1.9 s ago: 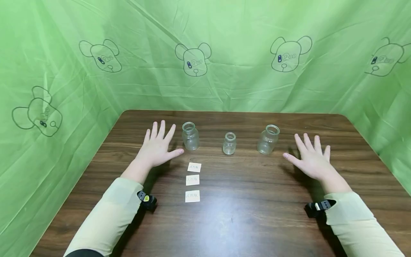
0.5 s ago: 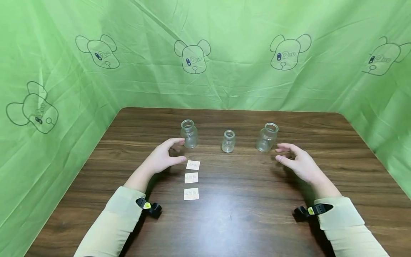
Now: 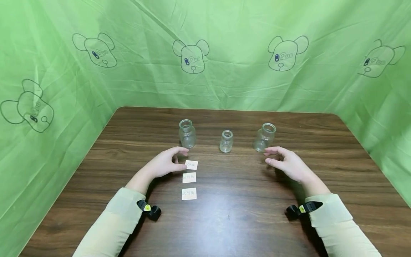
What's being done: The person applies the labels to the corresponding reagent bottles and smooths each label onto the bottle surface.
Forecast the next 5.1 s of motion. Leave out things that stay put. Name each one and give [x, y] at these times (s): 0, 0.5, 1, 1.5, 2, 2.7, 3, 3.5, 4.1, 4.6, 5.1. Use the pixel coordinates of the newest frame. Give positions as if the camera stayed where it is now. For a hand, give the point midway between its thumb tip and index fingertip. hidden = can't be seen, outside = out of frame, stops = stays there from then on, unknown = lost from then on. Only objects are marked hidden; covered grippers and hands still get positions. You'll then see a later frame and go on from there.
white handwritten label: [191, 165] [191, 165] [192, 166] [192, 166] [192, 162] [199, 155] [204, 151] [214, 148] [222, 148] [227, 150] [229, 151]
left hand: [186, 160] [186, 165] [187, 167] [186, 166] [187, 163] [194, 156] [199, 151] [210, 149] [219, 150] [224, 152] [227, 152]
right hand: [266, 156] [263, 157] [264, 157] [263, 159] [262, 159] [257, 159] [253, 158] [245, 155] [235, 153] [233, 155] [234, 151]

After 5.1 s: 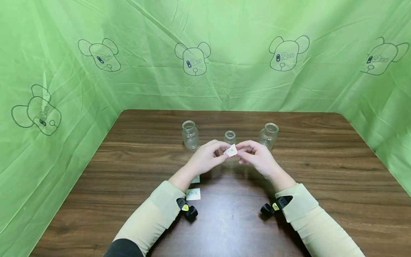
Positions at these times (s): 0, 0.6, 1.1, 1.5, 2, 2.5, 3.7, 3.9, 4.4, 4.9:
left hand: [230, 152] [231, 154] [230, 157] [233, 155] [231, 155] [231, 156] [226, 158] [224, 158] [221, 158] [218, 158]
right hand: [237, 151] [235, 152] [234, 154] [234, 153] [233, 155] [233, 156] [236, 159] [239, 159] [243, 159] [248, 159]

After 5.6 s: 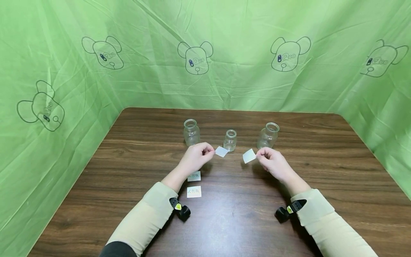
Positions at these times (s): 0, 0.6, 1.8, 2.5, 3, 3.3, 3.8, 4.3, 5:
white handwritten label: [222, 151] [218, 150] [217, 150] [215, 149] [221, 147] [226, 144] [230, 143] [238, 148] [241, 145]
label backing paper: [249, 156] [257, 162] [270, 170] [272, 172] stops
left hand: [212, 153] [209, 152] [208, 152] [207, 151] [212, 149] [217, 146] [222, 145] [231, 150] [240, 152]
right hand: [258, 159] [265, 164] [279, 172] [280, 169] [270, 160] [258, 155] [249, 152] [241, 150] [243, 150]

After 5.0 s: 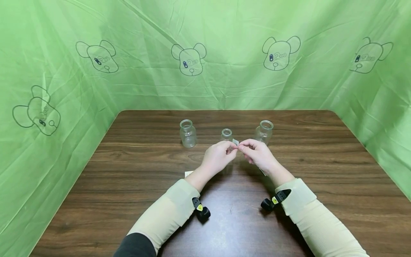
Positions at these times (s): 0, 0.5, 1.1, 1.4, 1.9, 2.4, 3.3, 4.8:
white handwritten label: [236, 143] [239, 147] [243, 147] [247, 147] [254, 147] [260, 147] [263, 145] [264, 144]
left hand: [236, 150] [237, 150] [235, 148] [239, 148] [246, 147] [254, 147] [257, 144] [258, 144]
right hand: [239, 148] [243, 149] [249, 149] [252, 149] [260, 148] [265, 150] [268, 148] [269, 146]

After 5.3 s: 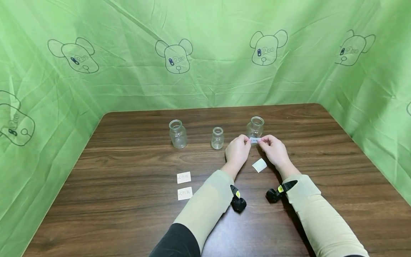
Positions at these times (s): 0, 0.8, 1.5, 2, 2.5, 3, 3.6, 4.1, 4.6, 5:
left hand: [249, 141] [249, 140] [251, 127] [252, 128] [252, 129] stops
right hand: [260, 142] [261, 141] [259, 129] [260, 130] [259, 131] [262, 132] stops

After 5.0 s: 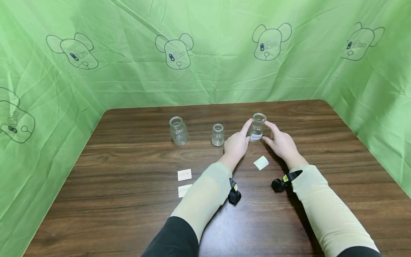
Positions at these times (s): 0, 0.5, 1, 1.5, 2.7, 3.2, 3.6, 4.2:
left hand: [251, 128] [252, 127] [252, 127] [251, 127] [243, 131] [229, 139] [214, 144] [196, 147]
right hand: [264, 130] [264, 130] [264, 130] [266, 128] [258, 136] [250, 144] stops

